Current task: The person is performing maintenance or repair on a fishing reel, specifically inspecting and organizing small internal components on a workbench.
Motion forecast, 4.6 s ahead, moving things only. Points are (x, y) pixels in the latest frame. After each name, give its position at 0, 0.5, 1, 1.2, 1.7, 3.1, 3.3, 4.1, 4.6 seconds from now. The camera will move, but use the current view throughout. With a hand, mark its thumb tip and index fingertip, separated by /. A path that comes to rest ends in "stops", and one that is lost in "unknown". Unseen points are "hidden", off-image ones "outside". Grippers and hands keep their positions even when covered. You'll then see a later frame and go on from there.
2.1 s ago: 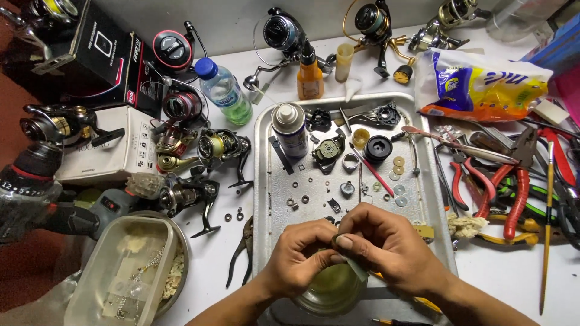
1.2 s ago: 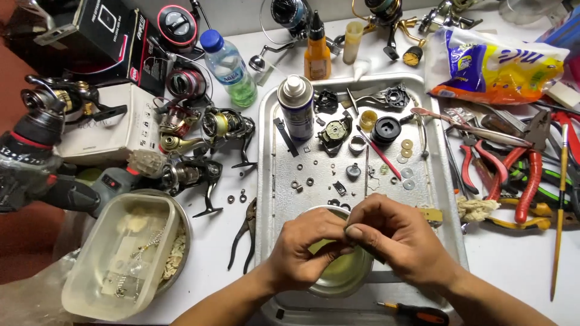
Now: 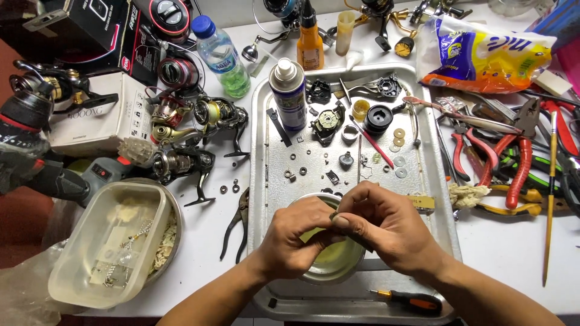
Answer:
grey-green sandpaper strip: (344, 229) (350, 232) (348, 227) (346, 228) hidden (361, 209) (361, 209) (361, 202) (351, 214)
left hand: (336, 234)/(345, 228) (338, 234)/(342, 234) (339, 228)/(339, 226) (338, 227)/(337, 221) (333, 223)/(335, 221) (335, 232)/(335, 224) (337, 231)/(332, 225) (336, 230)/(330, 210) (343, 231)/(337, 224)
right hand: (340, 222)/(340, 218) (340, 222)/(342, 218) (339, 212)/(343, 210) (339, 216)/(344, 210) (337, 214)/(344, 210) (360, 201)/(359, 201) (359, 206)/(360, 205) (360, 212)/(365, 209) (351, 223)/(353, 219)

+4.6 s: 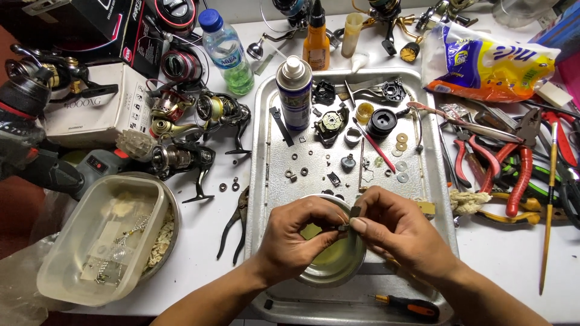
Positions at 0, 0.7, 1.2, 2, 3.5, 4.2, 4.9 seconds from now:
grey-green sandpaper strip: (355, 216) (358, 226) (358, 237) (358, 237) (345, 225) (340, 227) (339, 226)
left hand: (347, 232)/(341, 225) (347, 238)/(342, 225) (346, 239)/(350, 228) (344, 240)/(347, 235) (343, 237)/(345, 230) stops

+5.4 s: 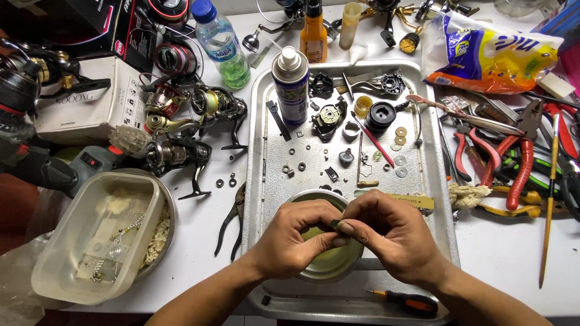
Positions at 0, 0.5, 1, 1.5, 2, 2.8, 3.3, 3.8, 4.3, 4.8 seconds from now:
grey-green sandpaper strip: (336, 225) (334, 231) (335, 234) (337, 232) (352, 219) (340, 226) (341, 224) (335, 227) (332, 226) (325, 225)
left hand: (347, 239)/(350, 231) (346, 241)/(348, 238) (346, 246)/(345, 243) (345, 248)/(343, 242) (336, 248)/(337, 246) (345, 248)/(340, 222) (339, 241)/(331, 207) (340, 241)/(331, 211) stops
right hand: (345, 226)/(345, 224) (343, 231)/(347, 228) (343, 233)/(344, 225) (343, 232)/(344, 224) (361, 220)/(359, 209) (347, 229)/(354, 231) (348, 230)/(351, 227) (344, 231)/(346, 225) (340, 229)/(345, 229) (334, 231)/(339, 226)

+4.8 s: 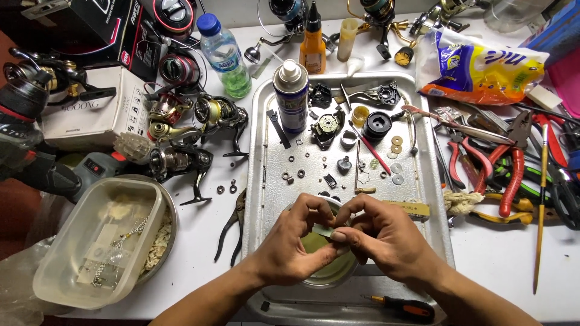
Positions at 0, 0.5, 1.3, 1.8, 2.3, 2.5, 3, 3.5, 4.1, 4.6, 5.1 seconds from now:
small silver metal ring: hidden hidden hidden (346, 244) (346, 241) (342, 235) (340, 234) stops
grey-green sandpaper strip: (324, 231) (326, 229) (330, 223) (334, 223) (347, 207) (354, 217) (351, 230) (342, 229) (337, 227) stops
left hand: (339, 248)/(329, 218) (339, 250)/(327, 217) (342, 248)/(328, 211) (343, 251)/(331, 211) (341, 256)/(328, 204) (339, 250)/(337, 228) (343, 251)/(334, 205) (341, 247)/(329, 201) stops
right hand: (333, 236)/(338, 232) (338, 233)/(333, 218) (337, 231)/(327, 196) (338, 231)/(325, 198) (358, 216)/(352, 209) (363, 222)/(354, 214) (355, 230)/(357, 231) (349, 237)/(351, 231) (347, 235)/(351, 232) stops

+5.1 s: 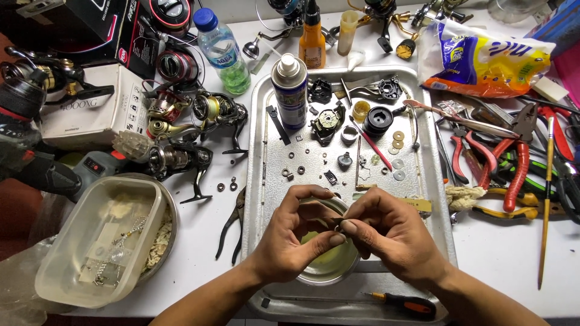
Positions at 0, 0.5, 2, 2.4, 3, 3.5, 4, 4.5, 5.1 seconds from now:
grey-green sandpaper strip: (339, 221) (338, 220) (338, 221) (338, 235) (338, 238) (336, 234) (346, 230) (337, 222) (338, 221)
left hand: (341, 242)/(329, 198) (341, 241)/(331, 202) (339, 241)/(331, 198) (341, 251)/(337, 201) (341, 252)/(336, 208) (340, 249)/(333, 211) (339, 244)/(326, 200) (336, 238)/(320, 201) (339, 236)/(336, 229)
right hand: (347, 227)/(351, 226) (346, 226)/(350, 223) (347, 226)/(347, 224) (349, 238)/(347, 237) (349, 241)/(346, 238) (346, 238)/(348, 239) (351, 228)/(355, 229) stops

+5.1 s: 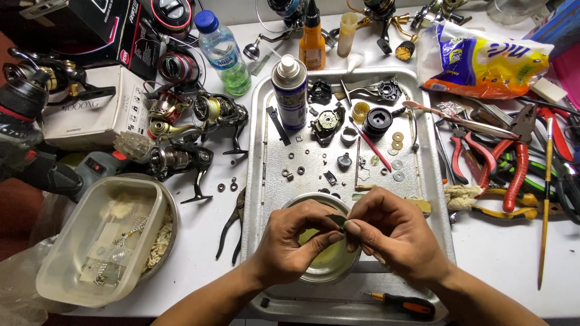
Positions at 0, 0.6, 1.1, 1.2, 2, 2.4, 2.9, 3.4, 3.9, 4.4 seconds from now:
right hand: (349, 227)/(353, 226) (348, 231)/(353, 228) (346, 232)/(352, 229) (347, 232)/(353, 230) (348, 231)/(354, 228) (349, 220)/(354, 221) (346, 229)/(352, 226) (345, 230)/(346, 226) (345, 230)/(338, 215) (346, 229)/(339, 214)

